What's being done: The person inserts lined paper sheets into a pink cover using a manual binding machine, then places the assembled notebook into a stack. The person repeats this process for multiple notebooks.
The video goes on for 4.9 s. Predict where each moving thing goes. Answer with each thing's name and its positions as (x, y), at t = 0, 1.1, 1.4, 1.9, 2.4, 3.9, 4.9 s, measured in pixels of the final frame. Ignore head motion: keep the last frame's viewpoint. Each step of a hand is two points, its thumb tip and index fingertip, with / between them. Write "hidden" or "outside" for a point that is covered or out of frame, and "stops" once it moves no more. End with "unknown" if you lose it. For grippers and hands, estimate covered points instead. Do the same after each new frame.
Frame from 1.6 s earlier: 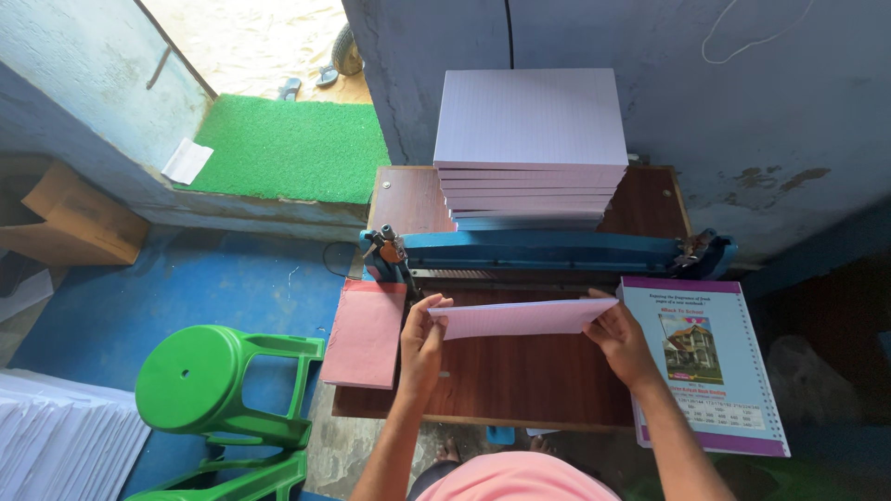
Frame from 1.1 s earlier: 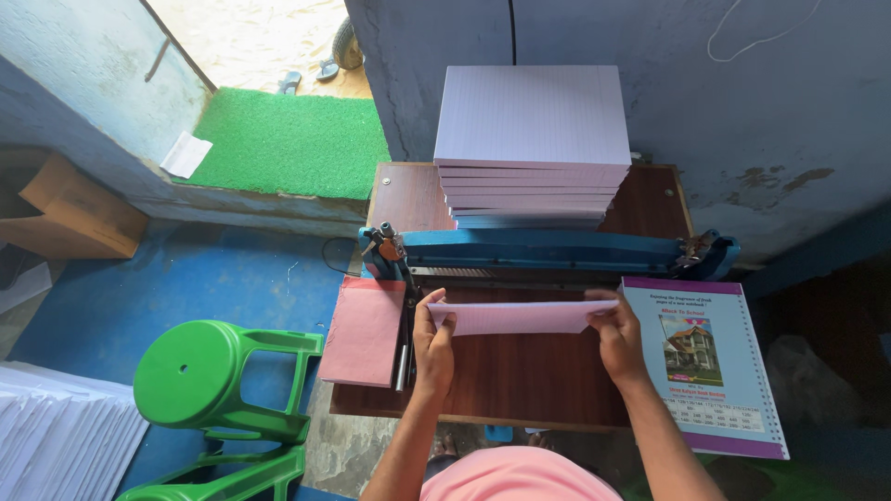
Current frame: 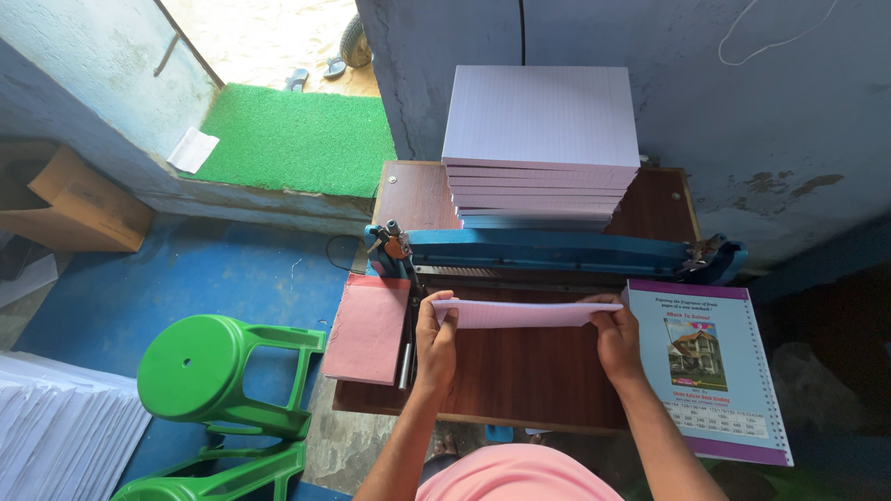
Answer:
lined sheets with purple picture cover: (525, 313) (525, 310) (525, 311) (526, 316) (524, 306) (507, 320) (497, 319)
left hand: (452, 310)/(452, 297) (450, 308)/(454, 305) (450, 309)/(454, 304) (445, 311)/(452, 305) (442, 323)/(448, 310) (446, 369)/(447, 327) (476, 348)/(474, 353)
right hand: (595, 314)/(583, 306) (605, 306)/(601, 296) (609, 312)/(606, 305) (632, 305)/(608, 306) (609, 324)/(604, 319) (570, 346)/(566, 344) (558, 336)/(558, 337)

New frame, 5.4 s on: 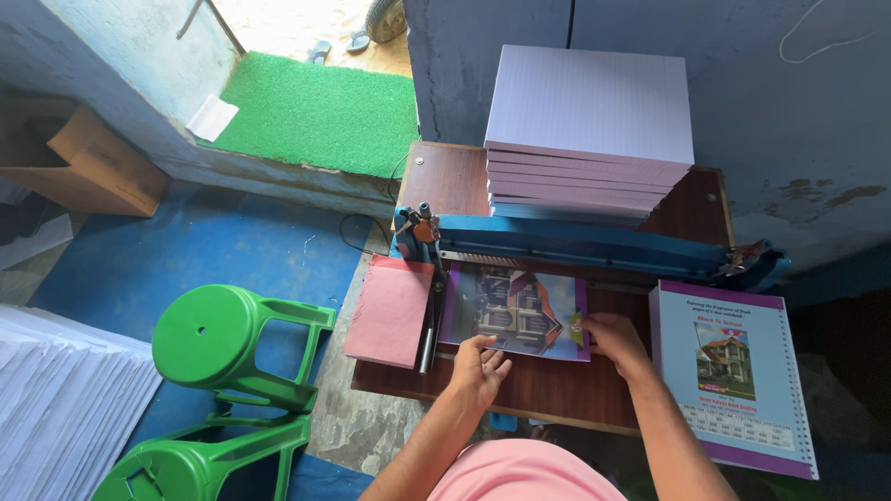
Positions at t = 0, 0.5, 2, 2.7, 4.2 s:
left hand: (490, 338)/(487, 342) (489, 335)/(486, 339) (486, 335)/(484, 344) (484, 336)/(484, 346) (510, 384)/(518, 354)
right hand: (578, 317)/(573, 319) (587, 316)/(583, 318) (584, 316)/(582, 320) (584, 317)/(582, 320) (587, 341)/(583, 343)

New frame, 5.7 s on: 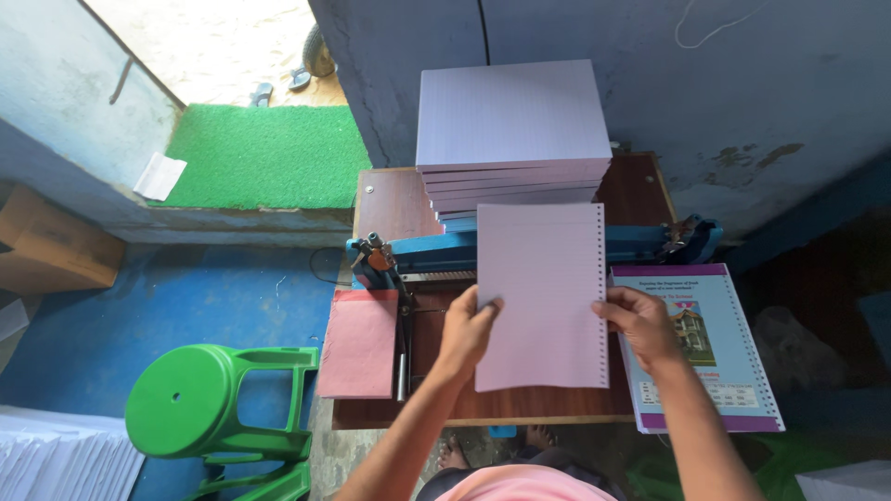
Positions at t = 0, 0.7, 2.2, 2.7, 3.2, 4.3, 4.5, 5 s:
lined sheets with purple picture cover: (542, 295) (669, 346) (687, 350) (685, 350) (681, 340) stops
left hand: (498, 300)/(503, 290) (619, 346)/(610, 339) (661, 356)/(652, 349) (644, 354)/(623, 349) (519, 270)/(523, 265) (461, 181)/(458, 175) (466, 180)/(462, 174) (487, 176)/(488, 172)
right hand: (596, 308)/(594, 301) (716, 349)/(722, 340) (731, 322)/(728, 339) (727, 311)/(750, 325) (606, 210)/(616, 190) (550, 159)/(553, 152) stops

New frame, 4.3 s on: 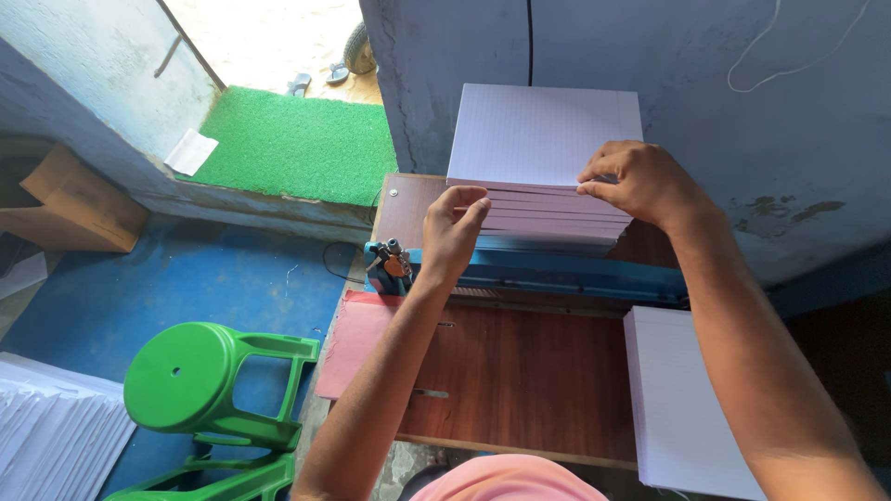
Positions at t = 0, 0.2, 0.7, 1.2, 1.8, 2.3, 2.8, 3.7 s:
left hand: (485, 201)/(482, 194) (490, 200)/(487, 194) (512, 200)/(514, 195) (535, 171)/(550, 180) (536, 171)/(551, 183) (535, 184)/(550, 201) (539, 180)/(555, 195) (529, 159)/(547, 168)
right hand: (579, 190)/(583, 184) (580, 190)/(582, 185) (581, 184)/(586, 181) (581, 186)/(588, 177) (581, 186)/(585, 182) (582, 183)/(586, 180) (583, 182)/(586, 178) (604, 155)/(595, 149)

